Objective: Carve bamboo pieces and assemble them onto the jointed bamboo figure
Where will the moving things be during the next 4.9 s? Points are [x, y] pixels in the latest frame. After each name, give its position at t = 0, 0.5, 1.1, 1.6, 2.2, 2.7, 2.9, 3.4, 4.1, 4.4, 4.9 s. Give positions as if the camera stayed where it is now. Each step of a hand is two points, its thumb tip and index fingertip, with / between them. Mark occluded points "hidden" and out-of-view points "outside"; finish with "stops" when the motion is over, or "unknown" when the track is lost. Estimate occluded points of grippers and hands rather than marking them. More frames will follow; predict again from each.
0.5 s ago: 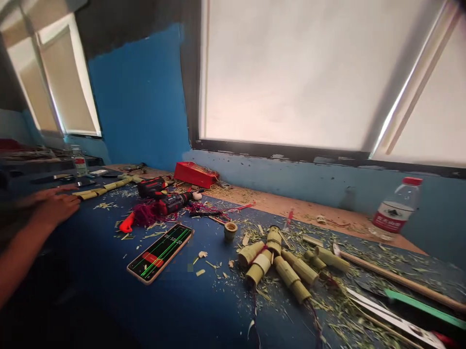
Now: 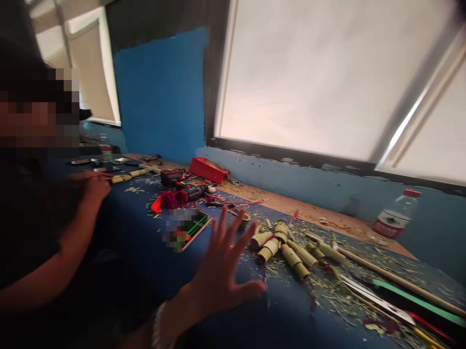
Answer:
left hand: [266, 287]/[259, 226] [271, 210]/[264, 205] [268, 191]/[266, 194] [271, 200]/[273, 201] [270, 205]/[271, 204] [272, 206]/[271, 204] [273, 207]/[272, 205] [269, 208]/[270, 206] [273, 205]/[271, 208] [276, 207]/[273, 206] [277, 210]/[274, 209]

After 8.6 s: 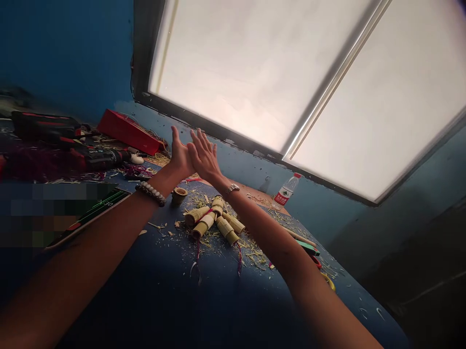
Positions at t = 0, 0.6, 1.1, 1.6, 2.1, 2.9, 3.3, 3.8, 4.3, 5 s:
short cup-shaped bamboo piece: [178, 197] [178, 197] [178, 197] [178, 197] [178, 197] [237, 190] [240, 191] [242, 185] [230, 178] [227, 181]
left hand: [191, 129]/[208, 133] [205, 135]/[207, 149] [197, 138]/[195, 132] [195, 138]/[190, 134] [191, 138]/[200, 151] [236, 196]/[238, 185] [238, 197]/[244, 185] [243, 189]/[244, 186] [234, 182]/[230, 188] [237, 188]/[227, 187]
right hand: [191, 140]/[191, 128] [243, 168]/[246, 176] [264, 171]/[258, 166] [229, 171]/[228, 162] [177, 202]/[177, 192] [243, 186]/[237, 193] [245, 183]/[236, 194] [249, 181]/[238, 188] [288, 237]/[289, 241] [288, 236]/[283, 234]

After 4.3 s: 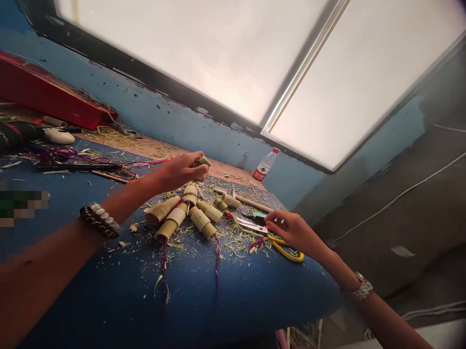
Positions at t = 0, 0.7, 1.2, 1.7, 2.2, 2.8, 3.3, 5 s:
short cup-shaped bamboo piece: [202, 163] [197, 167] [197, 166] [197, 168] [200, 180] [204, 186] [195, 196] [207, 189]
thin bamboo stick: hidden hidden hidden [251, 211] [242, 176] [228, 189] [229, 200] hidden
left hand: [207, 168]/[202, 176] [211, 176]/[199, 174] [208, 174]/[199, 170] [207, 175]/[201, 171] [210, 187]/[207, 177] [213, 190]/[213, 186] [212, 195]/[205, 197] [223, 197]/[214, 191]
right hand: [267, 221]/[267, 224] [265, 217]/[261, 215] [257, 231]/[257, 234] [257, 219]/[260, 221] [241, 177]/[237, 174] [234, 198]/[223, 185] [231, 201]/[223, 200] unknown

